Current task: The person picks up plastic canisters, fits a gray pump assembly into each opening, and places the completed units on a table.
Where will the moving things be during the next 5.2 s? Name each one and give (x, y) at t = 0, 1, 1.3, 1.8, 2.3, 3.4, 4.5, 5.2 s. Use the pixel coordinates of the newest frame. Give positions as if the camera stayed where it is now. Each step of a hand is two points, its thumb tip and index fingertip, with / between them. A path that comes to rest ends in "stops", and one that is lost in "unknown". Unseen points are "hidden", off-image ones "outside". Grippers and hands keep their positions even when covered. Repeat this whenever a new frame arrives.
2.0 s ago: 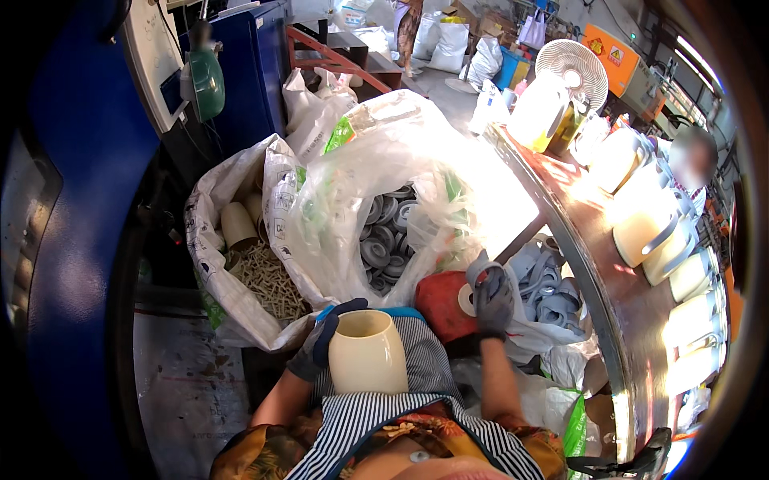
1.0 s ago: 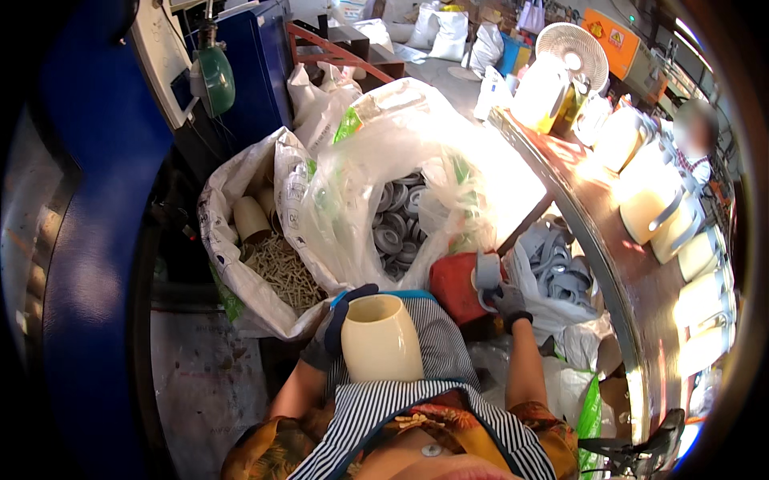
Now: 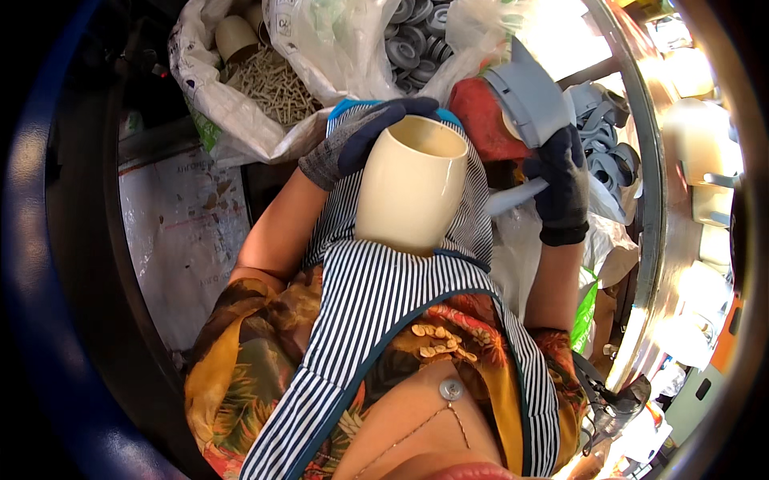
cream plastic canister: (411, 186) (388, 168) (389, 167) (447, 152) (574, 62) hidden (305, 23) (422, 108)
gray spout top with handle: (527, 100) (429, 99) (424, 110) (415, 118) (431, 18) (547, 96) (249, 153) (277, 174)
gray round base cap: hidden hidden hidden hidden hidden hidden (455, 53) (502, 116)
white tape roll: (519, 116) (519, 116) (519, 116) (519, 116) (523, 120) (530, 159) (527, 122) (527, 122)
left hand: (408, 123)/(427, 108) (389, 114)/(397, 112) (385, 121)/(400, 103) (379, 141)/(391, 117) (425, 48)/(418, 16) (540, 94)/(534, 74) (222, 119)/(239, 105) (272, 140)/(282, 129)
right hand: (556, 129)/(544, 123) (478, 103)/(464, 98) (466, 119)/(459, 103) (448, 122)/(449, 111) (514, 122)/(528, 114) (541, 149)/(549, 137) (469, 60)/(477, 32) (491, 127)/(492, 105)

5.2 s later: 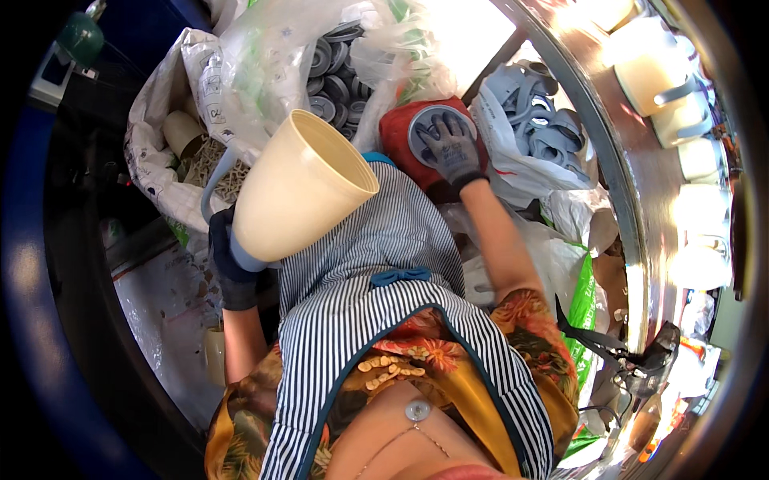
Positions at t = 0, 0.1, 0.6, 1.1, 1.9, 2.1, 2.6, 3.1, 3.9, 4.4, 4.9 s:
cream plastic canister: (300, 188) (273, 173) (176, 179) (297, 206) (666, 191) (682, 166) stops
gray spout top with handle: (244, 253) (248, 247) (241, 235) (237, 231) hidden hidden hidden hidden hidden hidden (718, 162)
gray round base cap: (437, 134) (438, 133) (382, 162) (407, 183) hidden hidden hidden hidden hidden hidden hidden
cream plastic canister: (215, 355) (215, 355) (215, 355) (215, 355) (215, 355) (258, 355) (202, 256) (347, 231) (447, 283) (546, 302) hidden
left hand: (231, 225)/(238, 212) (236, 219)/(242, 206) (214, 192)/(234, 193) (219, 178)/(240, 180) (148, 265)/(145, 262) (245, 330)/(219, 343) (236, 300)/(161, 243) (332, 286)/(336, 250) (287, 148)/(326, 143) (299, 191)/(311, 167) unknown
right hand: (430, 148)/(425, 128) (434, 146)/(425, 131) (386, 178)/(378, 129) (399, 196)/(397, 150) (502, 175)/(516, 148) (557, 162)/(568, 147) (334, 257)/(315, 136) (378, 275)/(338, 180) (440, 271)/(443, 240) (472, 319)/(486, 317) (500, 282)/(526, 259)

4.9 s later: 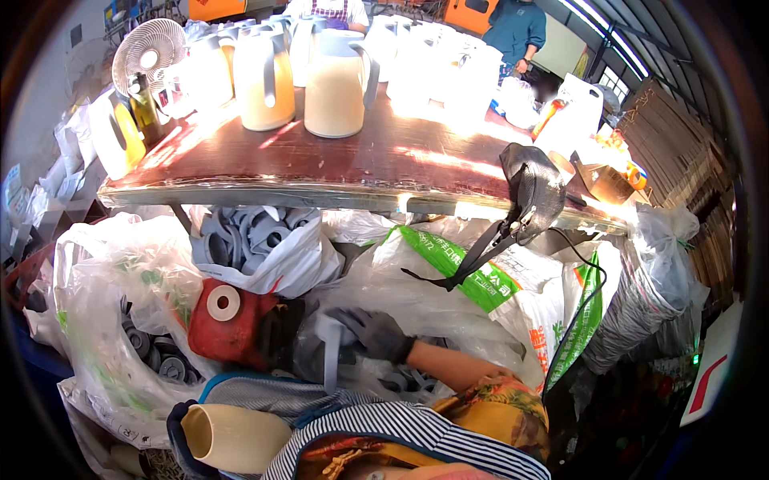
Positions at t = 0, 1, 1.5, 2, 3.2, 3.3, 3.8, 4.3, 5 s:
cream plastic canister: hidden hidden (180, 454) (222, 447) (221, 448) (218, 448) (191, 451) (198, 341) (230, 315)
gray spout top with handle: (322, 346) (206, 331) (187, 323) (179, 392) (196, 393) (196, 394) (192, 423) (175, 303) (194, 261)
white tape roll: (223, 302) (223, 302) (223, 302) (223, 302) (223, 302) (223, 302) (219, 304) (257, 280) (223, 244)
right hand: (350, 343)/(338, 313) (228, 348)/(212, 331) (209, 320)/(204, 313) (182, 357)/(193, 370) (204, 366)/(209, 368) (206, 368)/(208, 368) (216, 326)/(212, 305) (247, 282)/(248, 270) (218, 236)/(215, 230)

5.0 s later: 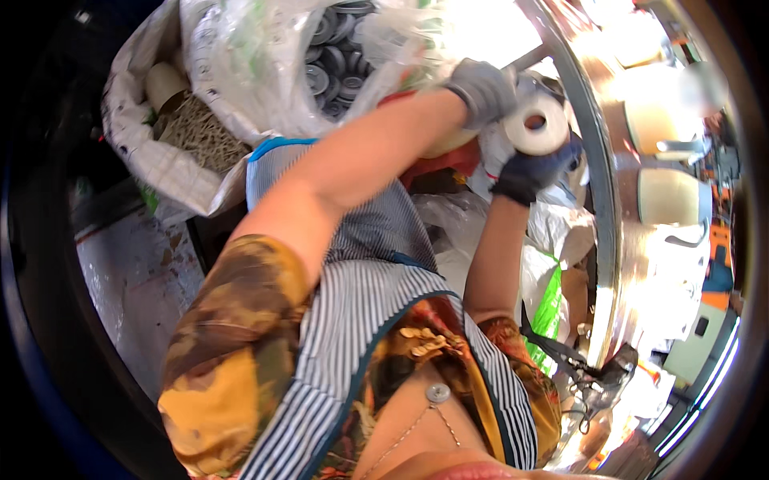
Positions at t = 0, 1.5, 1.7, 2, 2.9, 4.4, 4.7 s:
cream plastic canister: (447, 140) (217, 135) (230, 136) (255, 157) (292, 209) (274, 185) (286, 199)
gray spout top with handle: (502, 90) (190, 218) (195, 224) (194, 229) (196, 226) stops
gray round base cap: hidden (331, 84) (371, 167) (373, 179) (384, 195) (368, 175) (376, 191)
white tape roll: (536, 124) (438, 122) stops
left hand: (509, 101)/(498, 79) (167, 184)/(177, 168) (175, 189)/(183, 171) (187, 201)/(186, 182) (194, 165)/(213, 169) (164, 182)/(189, 166) (172, 165)/(193, 171)
right hand: (556, 128)/(553, 116) (345, 89)/(344, 73) (364, 200)/(348, 169) (370, 196)/(365, 161) (367, 209)/(372, 177) (463, 180)/(463, 112) (506, 167)/(465, 81)

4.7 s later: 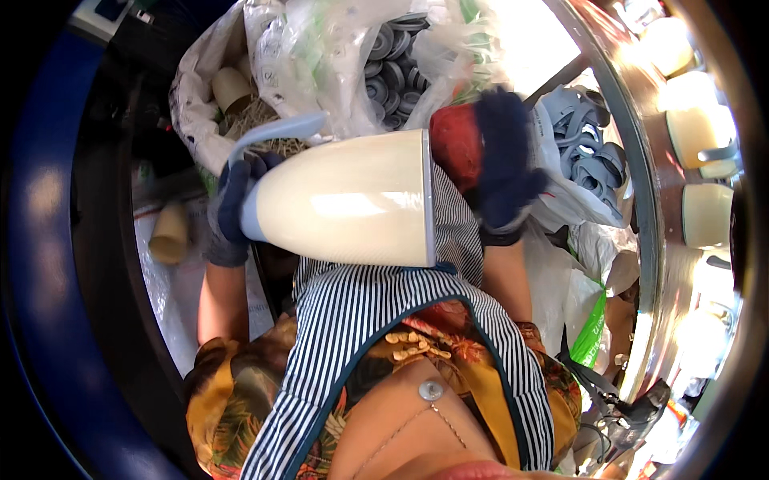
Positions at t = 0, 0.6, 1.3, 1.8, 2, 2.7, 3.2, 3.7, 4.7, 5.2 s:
cream plastic canister: (344, 199) (367, 190) (709, 180) hidden hidden hidden hidden hidden hidden hidden
gray spout top with handle: (251, 212) (270, 173) hidden hidden hidden hidden hidden hidden hidden hidden
gray round base cap: (429, 198) (449, 211) hidden hidden hidden hidden hidden hidden hidden hidden
cream plastic canister: (169, 233) hidden hidden (220, 208) (203, 181) (332, 153) (328, 159) (335, 187) (310, 197) (327, 204)
left hand: (238, 158)/(258, 166) (285, 125)/(295, 119) (220, 214)/(227, 209) (205, 217)/(213, 214) (182, 219)/(188, 201) (355, 195)/(360, 162) (341, 204)/(339, 172) (295, 123)/(297, 95) (277, 128)/(318, 122) (285, 133)/(331, 133)
right hand: (548, 176)/(509, 94) (458, 202)/(452, 112) (714, 198)/(714, 210) (569, 103)/(578, 79) (400, 169)/(399, 113) (342, 203)/(367, 130) (336, 212)/(364, 134) (377, 205)/(388, 147) (443, 326)/(464, 322) (486, 281)/(493, 260)

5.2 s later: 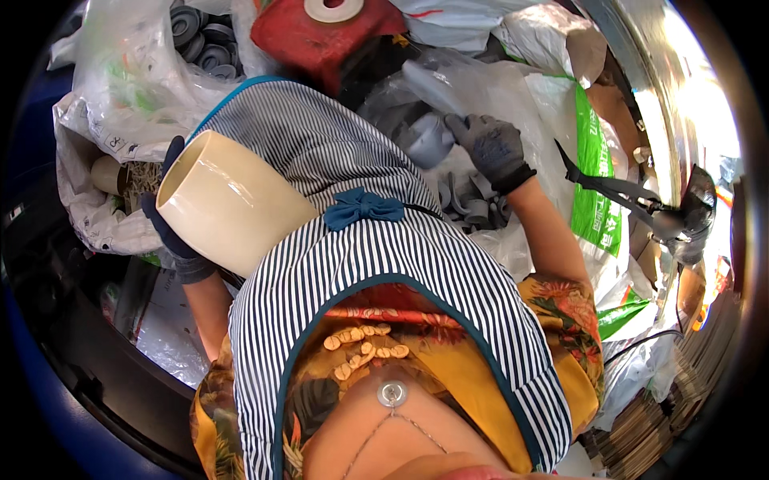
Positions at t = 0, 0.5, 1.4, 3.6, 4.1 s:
cream plastic canister: (234, 204) (229, 199) (254, 185) (272, 14) (246, 32)
gray spout top with handle: (427, 134) (284, 14) (201, 110) outside (186, 61)
left hand: (139, 195)/(182, 144) (154, 189)/(180, 142) (172, 146)/(207, 115) outside (213, 34)/(187, 25)
right hand: (459, 142)/(450, 115) (327, 38)/(324, 45) (237, 84)/(227, 82) outside (356, 22)/outside

